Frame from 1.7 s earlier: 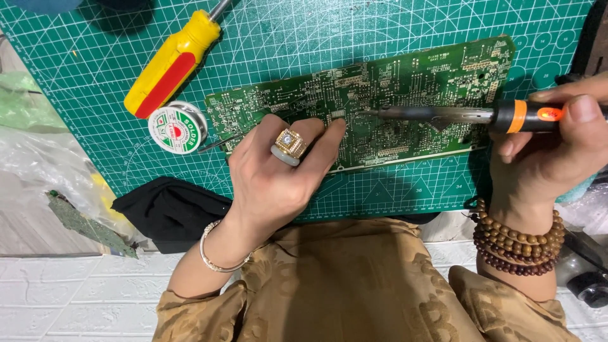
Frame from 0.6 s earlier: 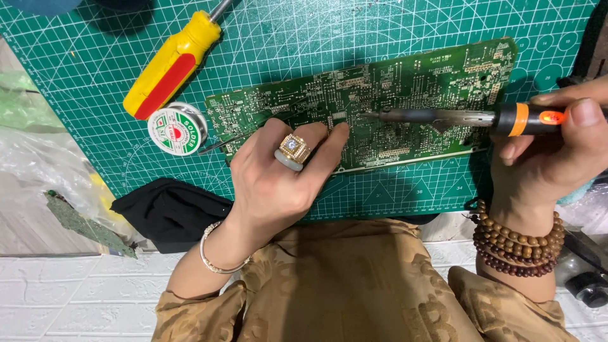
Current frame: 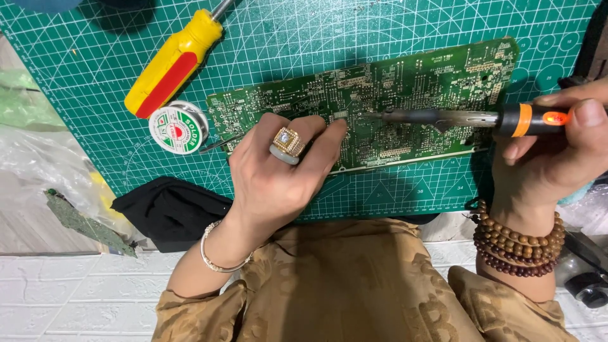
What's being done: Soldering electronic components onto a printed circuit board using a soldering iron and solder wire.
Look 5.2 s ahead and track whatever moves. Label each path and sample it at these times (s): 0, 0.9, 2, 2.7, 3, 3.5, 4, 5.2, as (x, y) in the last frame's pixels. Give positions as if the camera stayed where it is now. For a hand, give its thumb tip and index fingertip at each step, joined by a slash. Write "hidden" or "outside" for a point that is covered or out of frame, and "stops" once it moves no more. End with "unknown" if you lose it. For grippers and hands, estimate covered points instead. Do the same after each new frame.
green printed circuit board: (364, 114) (363, 114) (360, 116) (367, 113) (372, 114) (380, 131) (382, 132) (378, 148)
black and orange soldering iron: (515, 120) (514, 122) (529, 116) (534, 135) (568, 139) (568, 74) (593, 29) (524, 27)
metal tweezers: (240, 135) (237, 137) (239, 136) (274, 105) hidden hidden hidden hidden
left hand: (328, 125)/(338, 122) (330, 120)/(340, 117) (327, 124)/(339, 117) (337, 188)/(338, 96) (331, 173)/(338, 69) (326, 203)/(346, 74) (324, 218)/(351, 64) (313, 237)/(339, 90)
right hand: (597, 112)/(557, 107) (598, 114)/(558, 109) outside/(574, 106) outside/(556, 119) outside/(591, 125) outside/(590, 54) outside outside/(525, 1)

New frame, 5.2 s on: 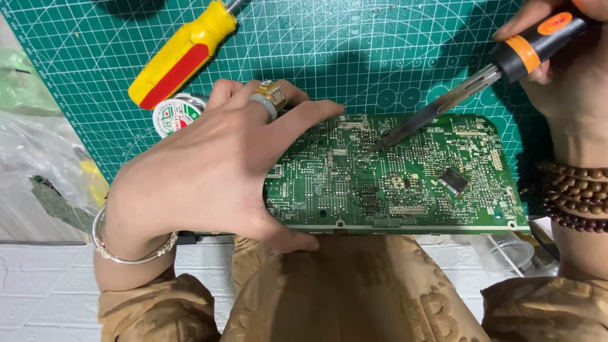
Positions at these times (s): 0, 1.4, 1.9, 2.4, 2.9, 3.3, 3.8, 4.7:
black and orange soldering iron: (513, 60) (501, 66) stops
right hand: outside/(514, 34) (575, 2)/(513, 34) (568, 2)/(504, 39) (569, 5)/(507, 41) (576, 10)/(513, 35) (573, 10)/(506, 40) (575, 12)/(499, 40) (572, 13)/(502, 43)

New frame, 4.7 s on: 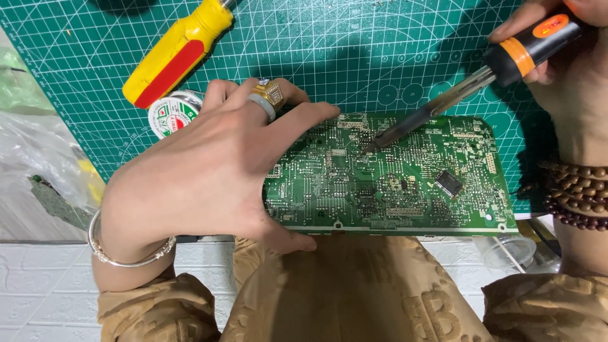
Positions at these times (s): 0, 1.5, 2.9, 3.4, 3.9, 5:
green printed circuit board: (368, 174) (372, 93) (380, 81) stops
black and orange soldering iron: (508, 61) (523, 136) (504, 144) (503, 143) (507, 144) (510, 143)
metal tweezers: hidden (252, 81) (237, 77) stops
left hand: (298, 259)/(330, 115) (332, 172)/(323, 66) (318, 159)/(327, 76) (322, 154)/(328, 71) (321, 155)/(330, 73) (317, 149)/(332, 72)
right hand: outside/(508, 32) (576, 149)/(547, 113) (560, 158)/(520, 130) (556, 156)/(521, 130) (559, 156)/(525, 133) (564, 153)/(527, 132)

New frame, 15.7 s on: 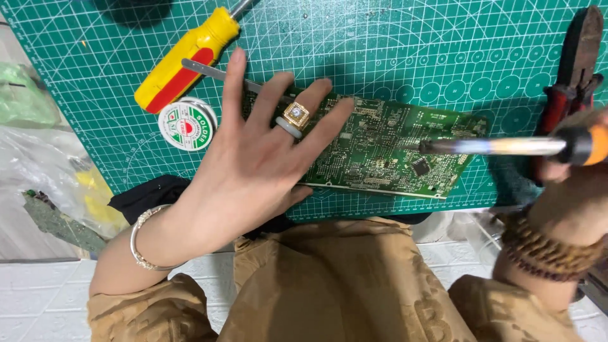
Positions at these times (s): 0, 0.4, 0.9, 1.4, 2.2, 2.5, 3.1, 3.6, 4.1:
black and orange soldering iron: hidden (496, 180) (480, 177) stops
left hand: (298, 185)/(344, 96) (321, 190)/(337, 81) stops

